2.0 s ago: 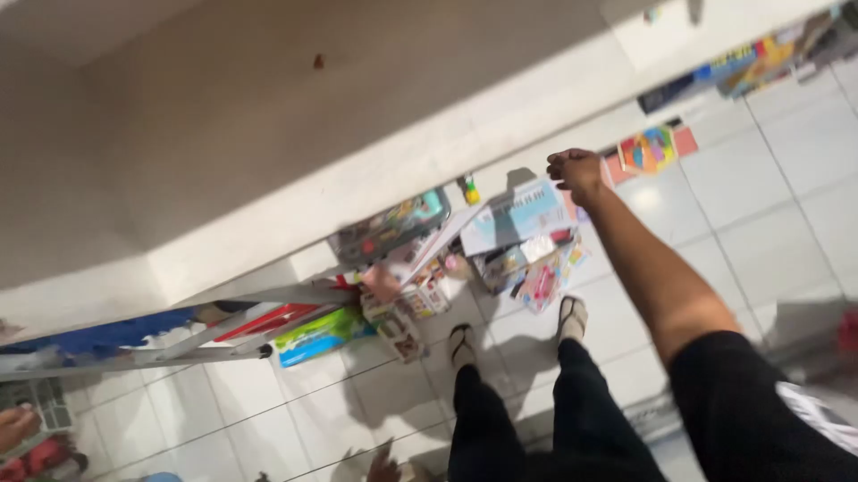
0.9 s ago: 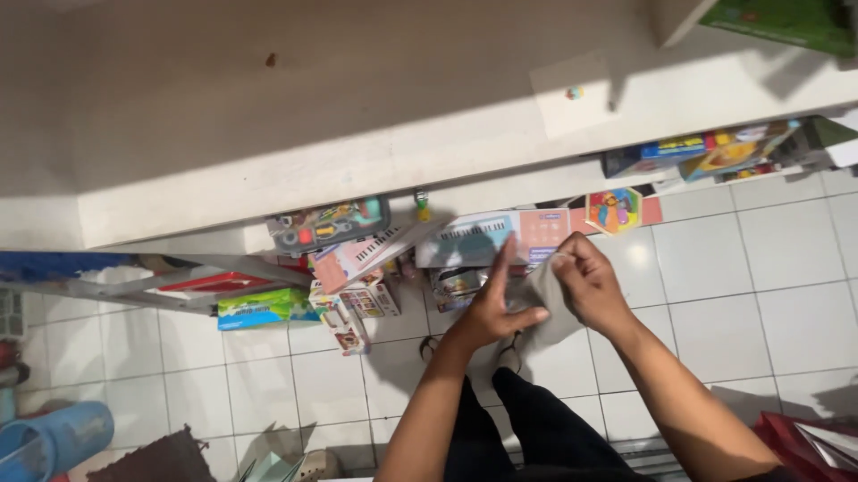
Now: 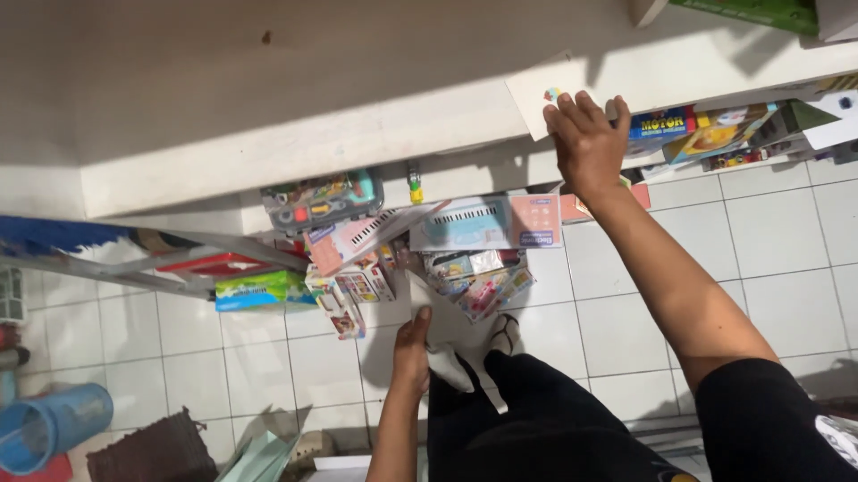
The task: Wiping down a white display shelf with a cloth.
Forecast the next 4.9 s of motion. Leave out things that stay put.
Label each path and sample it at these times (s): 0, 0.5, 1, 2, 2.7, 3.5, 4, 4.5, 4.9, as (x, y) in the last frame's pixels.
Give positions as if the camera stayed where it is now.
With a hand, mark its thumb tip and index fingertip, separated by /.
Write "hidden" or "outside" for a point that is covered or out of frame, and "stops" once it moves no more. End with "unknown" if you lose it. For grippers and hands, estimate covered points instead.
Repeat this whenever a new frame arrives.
grey cloth: (440, 335) (442, 329) (493, 296) (510, 250) (503, 278) (484, 292) (490, 304) (532, 295) (504, 285)
pink cartoon card with white back: (550, 95) (752, 48) hidden hidden hidden hidden hidden hidden hidden
left hand: (424, 313)/(436, 313) (425, 312)/(438, 310) (486, 297)/(495, 282) (442, 276)/(442, 270) (499, 287)/(503, 281) (496, 300)/(497, 301) (506, 308)/(501, 301) (493, 302)/(489, 293) (514, 298)/(528, 310)
right hand: (552, 130)/(548, 111) (764, 64)/(777, 67) (566, 252)/(541, 204) (553, 230)/(546, 221) (532, 284)/(538, 262) (505, 307)/(506, 306) (511, 311)/(513, 312) (571, 255)/(573, 250) (525, 326)/(521, 304)

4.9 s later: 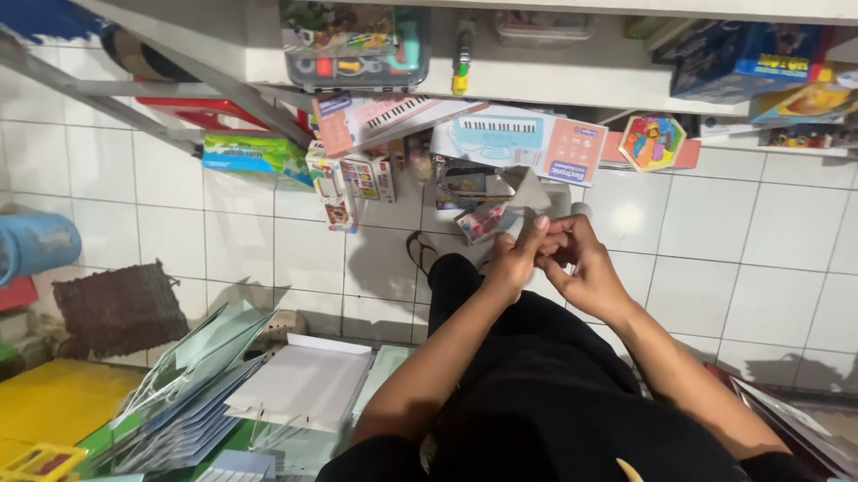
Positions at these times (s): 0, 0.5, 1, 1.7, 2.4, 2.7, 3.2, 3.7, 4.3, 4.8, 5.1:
grey cloth: (534, 208) (507, 238) (394, 180) outside outside (476, 0) (297, 83) outside outside outside outside
left hand: (538, 224)/(546, 241) (500, 250)/(507, 241) (376, 186)/(380, 187) (203, 146)/(188, 113) (241, 170)/(241, 153) (254, 175)/(253, 156) (273, 152)/(275, 133) (284, 138)/(284, 115) (260, 47)/outside (258, 47)/outside (242, 57)/outside
right hand: (549, 253)/(552, 230) (541, 238)/(504, 210) (416, 176)/(420, 168) outside outside outside (291, 56)/(282, 67) (339, 43)/(333, 10) outside outside outside

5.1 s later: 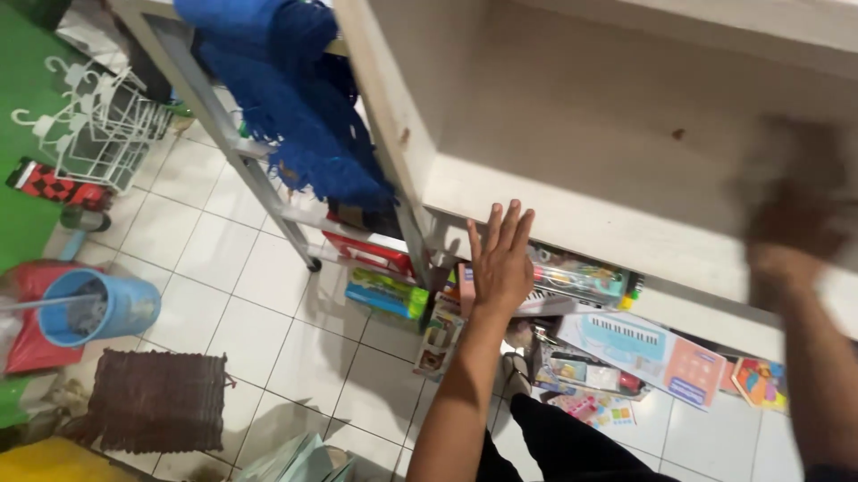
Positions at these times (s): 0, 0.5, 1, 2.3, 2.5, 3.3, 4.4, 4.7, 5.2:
grey cloth: (798, 181) (549, 17) (509, 220) (662, 187) (561, 158) outside hidden hidden (497, 145)
left hand: (524, 257)/(531, 214) (514, 261)/(520, 208) (512, 257)/(522, 247) (573, 231)/(544, 185) (571, 231)/(533, 188) (578, 233)/(538, 183) (591, 233)/(558, 184) (594, 226)/(559, 176) (573, 275)/(564, 243)
right hand: (753, 203)/(763, 189) (521, 42)/(539, 10) (533, 247)/(516, 242) (644, 197)/(664, 170) (563, 160)/(563, 123) outside outside (648, 66)/(666, 38) (504, 198)/(486, 167)

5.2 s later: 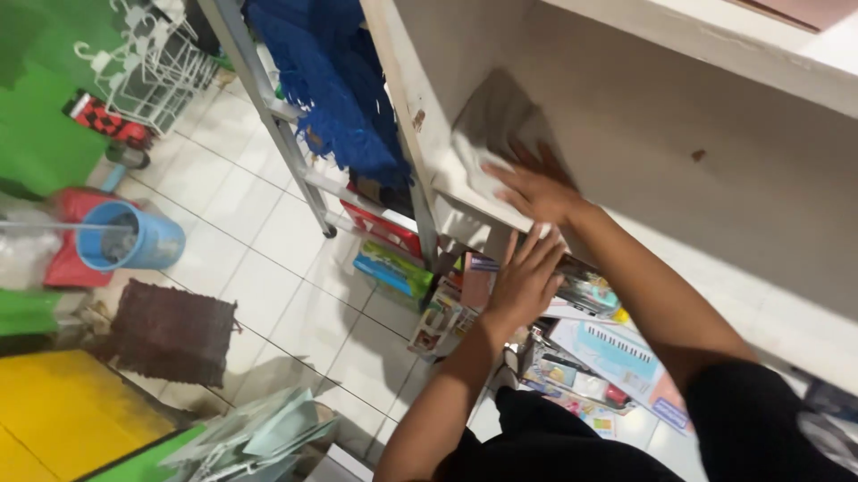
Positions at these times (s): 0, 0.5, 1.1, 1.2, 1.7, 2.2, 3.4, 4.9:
grey cloth: (499, 145) (568, 135) outside outside (626, 137) hidden (729, 269) hidden
left hand: (555, 279)/(551, 247) (511, 329)/(520, 300) (577, 262)/(591, 221) (583, 263)/(597, 220) (578, 273)/(602, 225) (576, 280)/(608, 224) (547, 287)/(588, 223) (662, 253)/(594, 200)
right hand: (499, 196)/(486, 165) (543, 176)/(547, 148) (846, 315)/outside outside (591, 179)/(594, 144) outside (668, 289)/(694, 265) outside

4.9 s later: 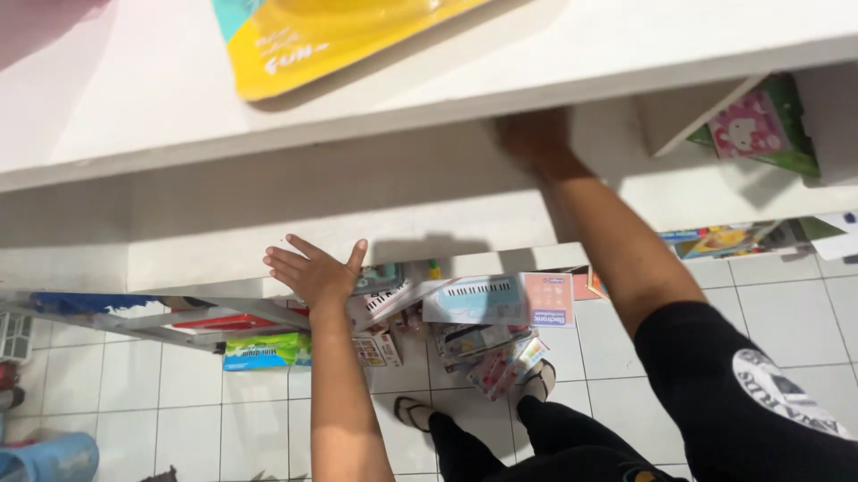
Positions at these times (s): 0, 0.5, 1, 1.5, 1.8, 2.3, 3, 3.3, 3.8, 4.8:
grey cloth: hidden hidden (527, 227) (417, 171) (480, 177) (588, 187) (533, 166) (529, 144) (580, 154) hidden
left hand: (363, 245)/(284, 240) (363, 243)/(285, 240) (363, 245)/(287, 239) (370, 251)/(302, 232) (369, 254)/(303, 231) (359, 251)/(297, 230) (372, 255)/(308, 232) stops
right hand: (488, 121)/(496, 92) (555, 115)/(577, 86) (553, 275)/(537, 250) (391, 216)/(380, 186) (454, 131)/(451, 97) (548, 230)/(553, 192) (512, 182)/(525, 148) (482, 166)/(506, 125) (528, 196)/(539, 162) (514, 149)/(511, 114)

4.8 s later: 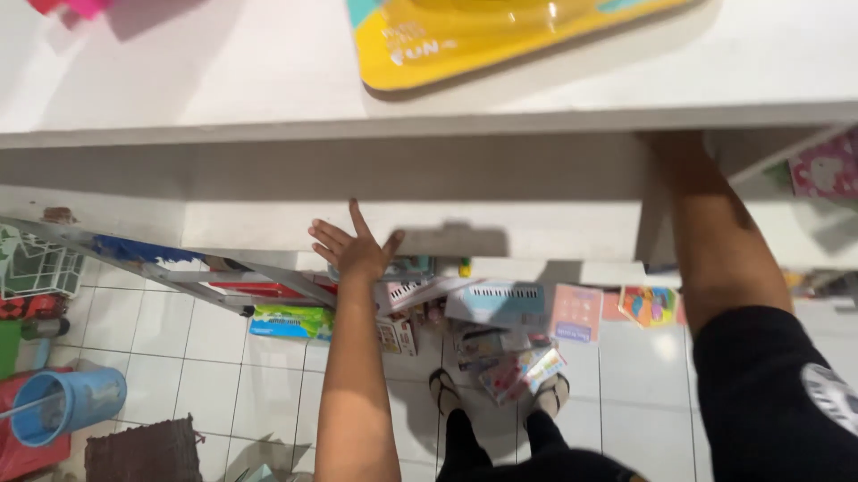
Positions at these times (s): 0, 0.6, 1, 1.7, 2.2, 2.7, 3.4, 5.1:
grey cloth: hidden (460, 190) (646, 154) (644, 148) (642, 143) (598, 194) (509, 192) (528, 219)
left hand: (404, 233)/(349, 201) (393, 231)/(340, 204) (403, 234)/(349, 205) (406, 239)/(346, 202) (398, 236)/(341, 202) (383, 241)/(333, 204) (385, 238)/(331, 207) (385, 228)/(367, 198)
right hand: (571, 143)/(572, 107) (439, 258)/(434, 219) (573, 139)/(585, 109) (455, 146)/(461, 117) (591, 176)/(611, 143) (544, 224)/(561, 189) (453, 224)/(470, 189) (460, 206)/(468, 198)

